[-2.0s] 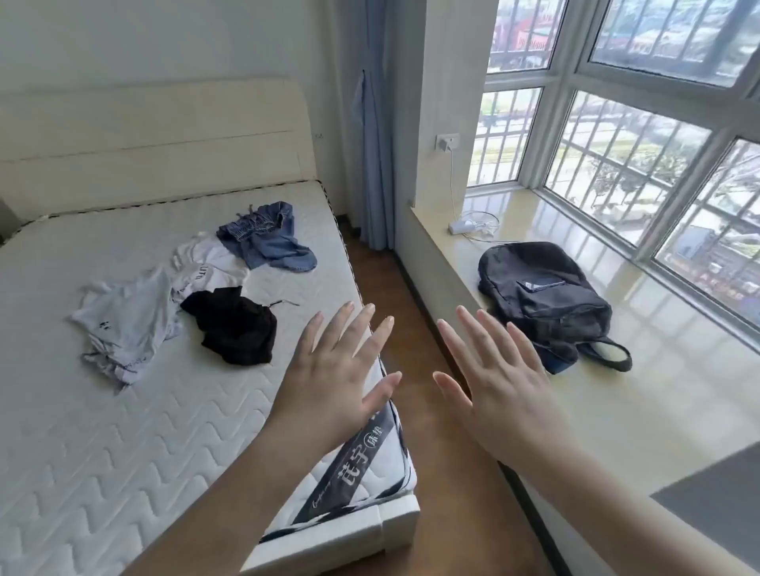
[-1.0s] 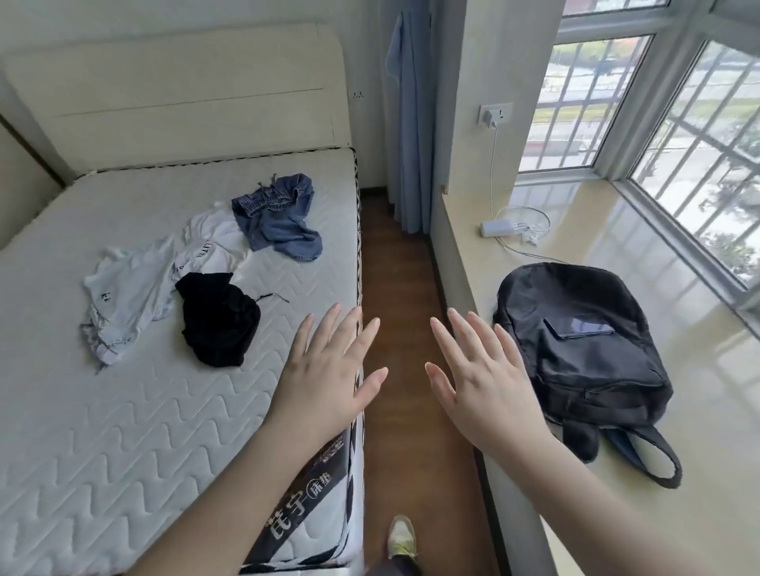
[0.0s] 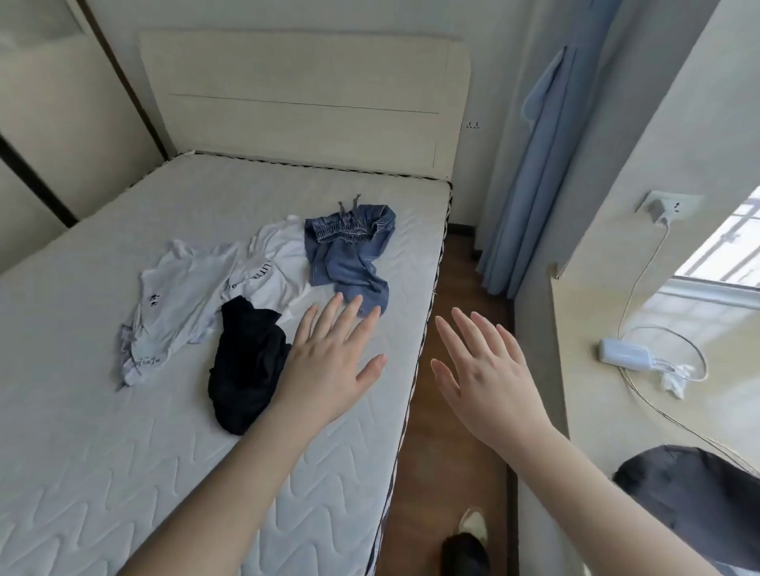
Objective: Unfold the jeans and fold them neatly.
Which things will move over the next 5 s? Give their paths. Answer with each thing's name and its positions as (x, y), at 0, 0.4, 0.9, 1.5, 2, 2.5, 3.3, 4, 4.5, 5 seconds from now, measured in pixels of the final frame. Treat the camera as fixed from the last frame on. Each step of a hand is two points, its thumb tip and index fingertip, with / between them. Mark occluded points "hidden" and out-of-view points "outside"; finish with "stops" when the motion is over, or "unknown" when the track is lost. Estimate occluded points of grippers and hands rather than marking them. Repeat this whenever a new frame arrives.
blue jeans: (348, 252) (348, 252) (348, 252) (348, 252) (348, 252) (348, 252) (361, 222) (367, 211) (358, 227) (367, 222)
left hand: (380, 353)/(370, 309) (408, 266)/(396, 234) (391, 226)/(374, 214) (367, 195)/(357, 181) (365, 198)/(358, 187) (360, 230)/(353, 219) (367, 214)/(357, 200) (352, 215)/(345, 202) (333, 238)/(336, 226) (321, 216)/(341, 203)
right hand: (436, 362)/(445, 322) (458, 264)/(459, 239) (427, 216)/(424, 197) (398, 185)/(395, 169) (386, 190)/(379, 178) (376, 221)/(366, 216) (385, 185)/(379, 183) (396, 166)/(392, 157) (394, 186)/(385, 183) (385, 170)/(376, 169)

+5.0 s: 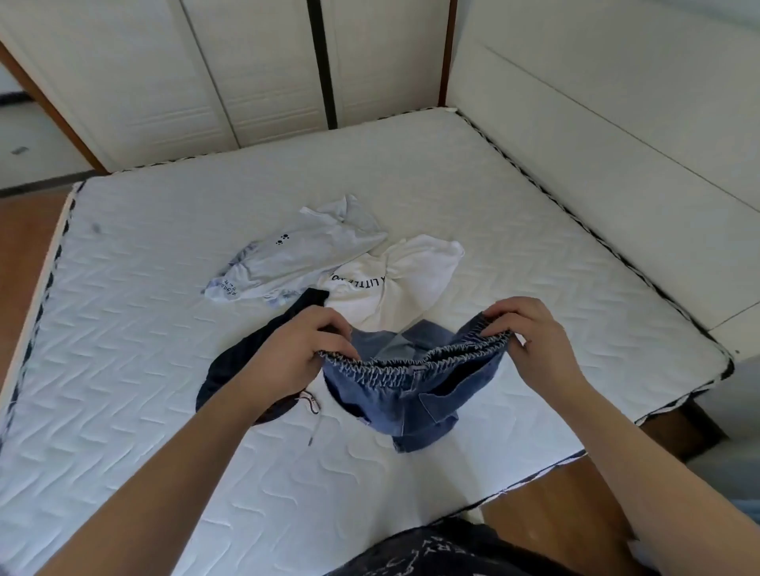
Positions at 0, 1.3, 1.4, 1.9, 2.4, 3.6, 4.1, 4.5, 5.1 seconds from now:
blue jeans: (410, 386) (440, 393) (440, 396) (437, 397) (433, 391) (439, 375) (432, 367) (435, 360) (444, 337)
left hand: (315, 348)/(357, 354) (435, 352)/(428, 326) (432, 353)/(422, 330) (439, 363)/(423, 345) (450, 351)/(434, 331) (424, 327)/(398, 313) (422, 291)/(407, 274) (412, 322)/(439, 263) (470, 280)/(473, 253)
right hand: (512, 339)/(486, 334) (463, 325)/(472, 309) (461, 325)/(461, 317) (477, 336)/(466, 326) (476, 347)/(477, 338) (516, 328)/(514, 331) (485, 345)/(510, 328) (483, 309)/(516, 274) (525, 331)/(509, 332)

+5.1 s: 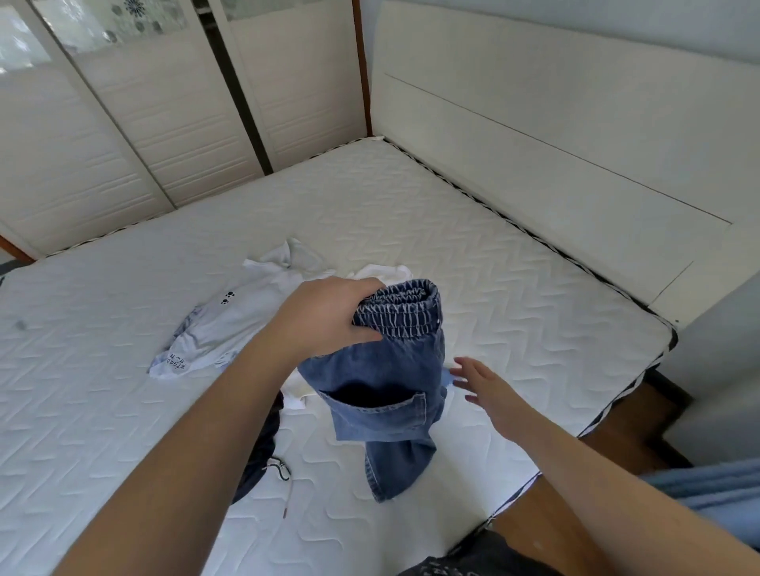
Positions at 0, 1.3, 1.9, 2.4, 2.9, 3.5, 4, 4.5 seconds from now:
blue jeans: (382, 386) (528, 132) (475, 255) (430, 358) (387, 425) (334, 491) (321, 491) (350, 488)
left hand: (384, 331)/(383, 302) (377, 93)/(344, 91) (388, 274)/(360, 268) (329, 447)/(306, 438) (265, 568)/(247, 572) outside (240, 561)/(220, 546) (271, 557)/(244, 548)
right hand: (463, 359)/(450, 362) (604, 26)/outside (526, 195)/(518, 175) (432, 297)/(428, 294) (364, 365)/(366, 367) (317, 440)/(310, 442) (276, 494)/(261, 481) (306, 481)/(299, 460)

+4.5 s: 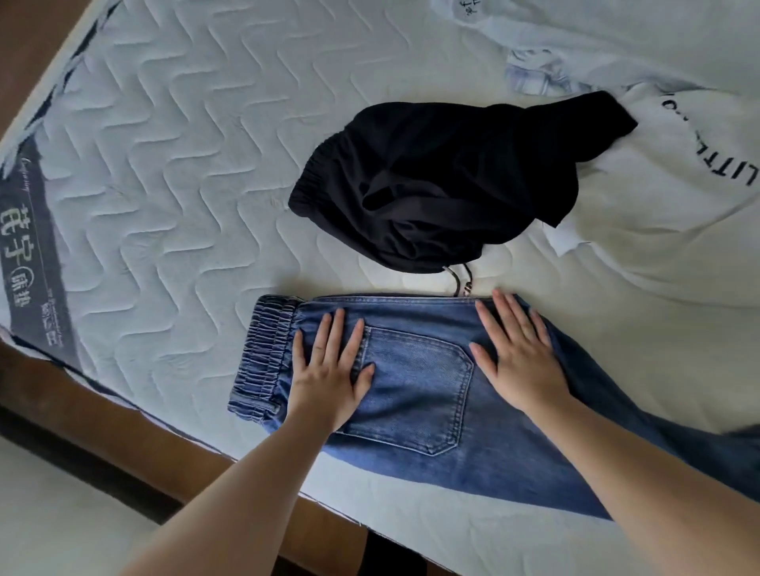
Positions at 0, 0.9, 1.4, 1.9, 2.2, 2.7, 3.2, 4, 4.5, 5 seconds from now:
blue jeans: (522, 428) (550, 423) (603, 446) outside (641, 443) (751, 512) outside (607, 452) (729, 447) outside
left hand: (368, 363)/(352, 319) (660, 511)/(696, 460) (680, 500)/(731, 472) outside outside outside (735, 512)/outside outside outside outside
right hand: (473, 342)/(483, 306) outside outside outside outside outside outside outside outside outside

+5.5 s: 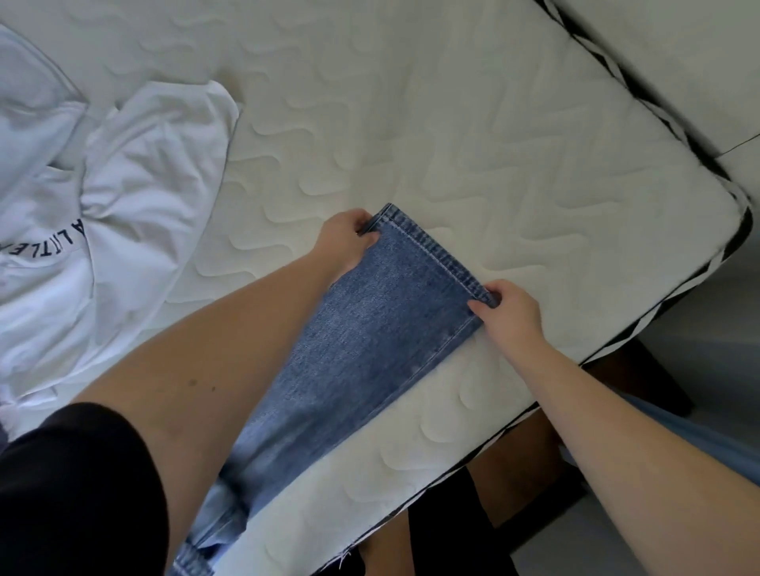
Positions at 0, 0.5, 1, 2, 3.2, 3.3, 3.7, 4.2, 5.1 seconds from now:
blue jeans: (297, 404) (294, 417) (264, 427) (211, 458) (213, 470) (214, 468) (214, 469) (199, 472) (199, 465)
left hand: (378, 232)/(372, 233) (348, 282)/(341, 278) (295, 328)/(284, 315) (163, 408)/(162, 396) (163, 412)/(177, 409) (153, 417)/(165, 414) (136, 432)/(135, 431) (134, 424)/(130, 422) (121, 415)/(123, 414)
right hand: (471, 301)/(476, 293) (482, 312)/(487, 300) (444, 310)/(449, 273) (248, 348)/(236, 345) (245, 401)/(230, 373) (248, 393)/(236, 382) (289, 383)/(243, 382) (237, 415)/(247, 403) (191, 377)/(200, 378)

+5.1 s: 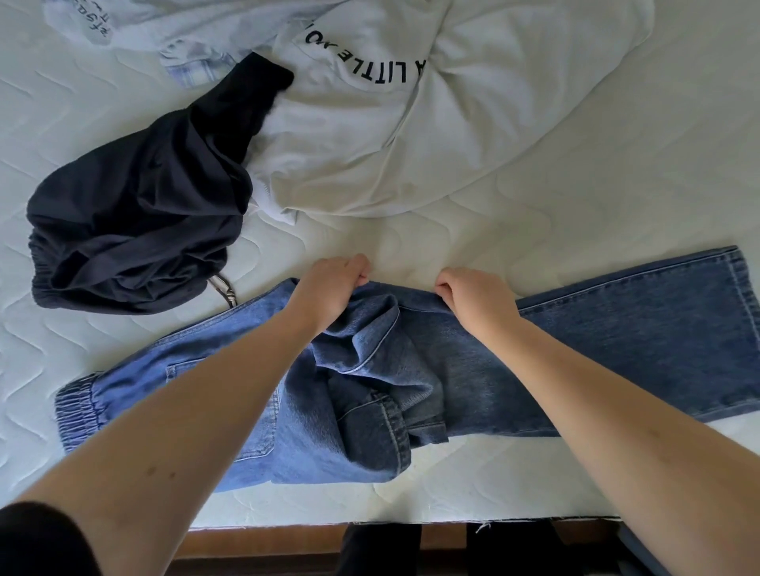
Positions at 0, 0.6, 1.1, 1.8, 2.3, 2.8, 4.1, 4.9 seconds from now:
blue jeans: (410, 371) (404, 373) (400, 371) (408, 363) (436, 366) (454, 359) (472, 357) (482, 362)
left hand: (350, 278)/(356, 279) (330, 293)/(325, 294) (299, 277)/(298, 282) (402, 279)/(404, 270) (490, 278)/(482, 279) (526, 279)/(524, 279) (485, 278)/(483, 268) (507, 274)/(473, 273)
right hand: (441, 285)/(444, 291) (462, 292)/(464, 301) (451, 291)/(459, 285) (517, 291)/(525, 282) (591, 289)/(601, 284) (732, 283)/outside (748, 341)/outside outside

